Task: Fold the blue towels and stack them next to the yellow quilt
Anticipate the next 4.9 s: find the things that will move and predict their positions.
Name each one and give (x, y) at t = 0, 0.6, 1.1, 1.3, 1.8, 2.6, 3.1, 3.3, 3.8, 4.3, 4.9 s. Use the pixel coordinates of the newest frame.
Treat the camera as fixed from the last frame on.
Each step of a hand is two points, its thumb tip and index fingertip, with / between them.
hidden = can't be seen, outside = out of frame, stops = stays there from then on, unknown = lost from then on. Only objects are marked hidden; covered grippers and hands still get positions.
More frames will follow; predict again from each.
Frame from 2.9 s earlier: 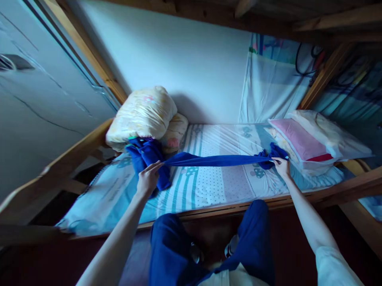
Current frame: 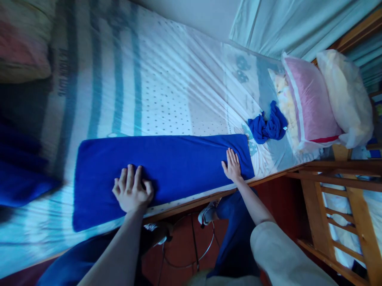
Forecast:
left hand: (150, 180)/(142, 164) (150, 179)/(141, 165) (148, 179)/(141, 164) (148, 179)/(141, 164) (174, 176)/(170, 160) (128, 184)/(138, 166) (110, 183)/(107, 164) (174, 168)/(178, 154) (125, 157)/(118, 143) (164, 171)/(160, 156) (165, 171)/(162, 156)
right hand: (223, 162)/(226, 150) (242, 156)/(247, 147) (178, 169)/(183, 153) (176, 170)/(181, 155) (179, 169)/(181, 155) (179, 170)/(181, 154) (178, 170)/(181, 154) (179, 170)/(180, 155) (178, 170)/(180, 155) (178, 170)/(180, 155) (184, 169)/(181, 156)

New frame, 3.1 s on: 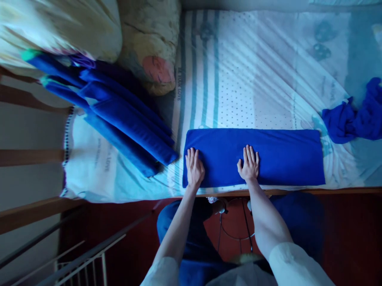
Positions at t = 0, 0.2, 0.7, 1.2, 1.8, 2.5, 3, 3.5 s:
left hand: (200, 161)/(199, 148) (239, 158)/(242, 146) (208, 144)/(204, 133) (231, 158)/(229, 146) stops
right hand: (241, 160)/(244, 146) (241, 160)/(243, 147) (241, 160)/(243, 146) (241, 160)/(244, 147) (246, 160)/(244, 148) (294, 141)/(299, 128) (302, 137)/(309, 127) (306, 135)/(312, 129)

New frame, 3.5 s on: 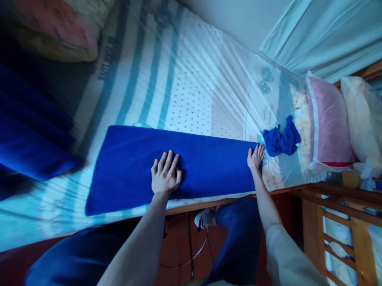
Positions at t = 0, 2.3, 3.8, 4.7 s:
blue towel: (192, 167) (222, 180) hidden hidden
left hand: (180, 169)/(179, 152) (213, 140)/(215, 138) unknown
right hand: (252, 148)/(256, 144) (197, 188)/(197, 193) outside/(330, 270) outside

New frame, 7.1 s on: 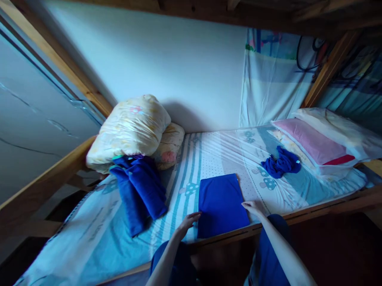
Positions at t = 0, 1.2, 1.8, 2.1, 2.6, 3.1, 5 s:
left hand: (202, 213)/(202, 213) (201, 183)/(201, 184) (200, 183)/(199, 180) (204, 183)/(200, 178) (209, 187)/(205, 180) (213, 198)/(208, 190) (201, 234)/(201, 230)
right hand: (240, 203)/(240, 204) (234, 178)/(233, 178) (235, 176)/(233, 175) (231, 176)/(231, 173) (226, 181)/(229, 172) (222, 194)/(223, 184) (245, 219)/(244, 218)

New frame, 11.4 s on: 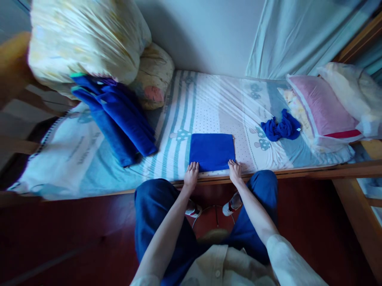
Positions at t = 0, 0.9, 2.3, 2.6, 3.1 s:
left hand: (194, 170)/(198, 162) (191, 175)/(197, 167) (188, 168)/(188, 169) stops
right hand: (230, 166)/(225, 162) (233, 170)/(228, 164) (233, 163)/(237, 168) (233, 163)/(236, 167) (232, 164)/(234, 166)

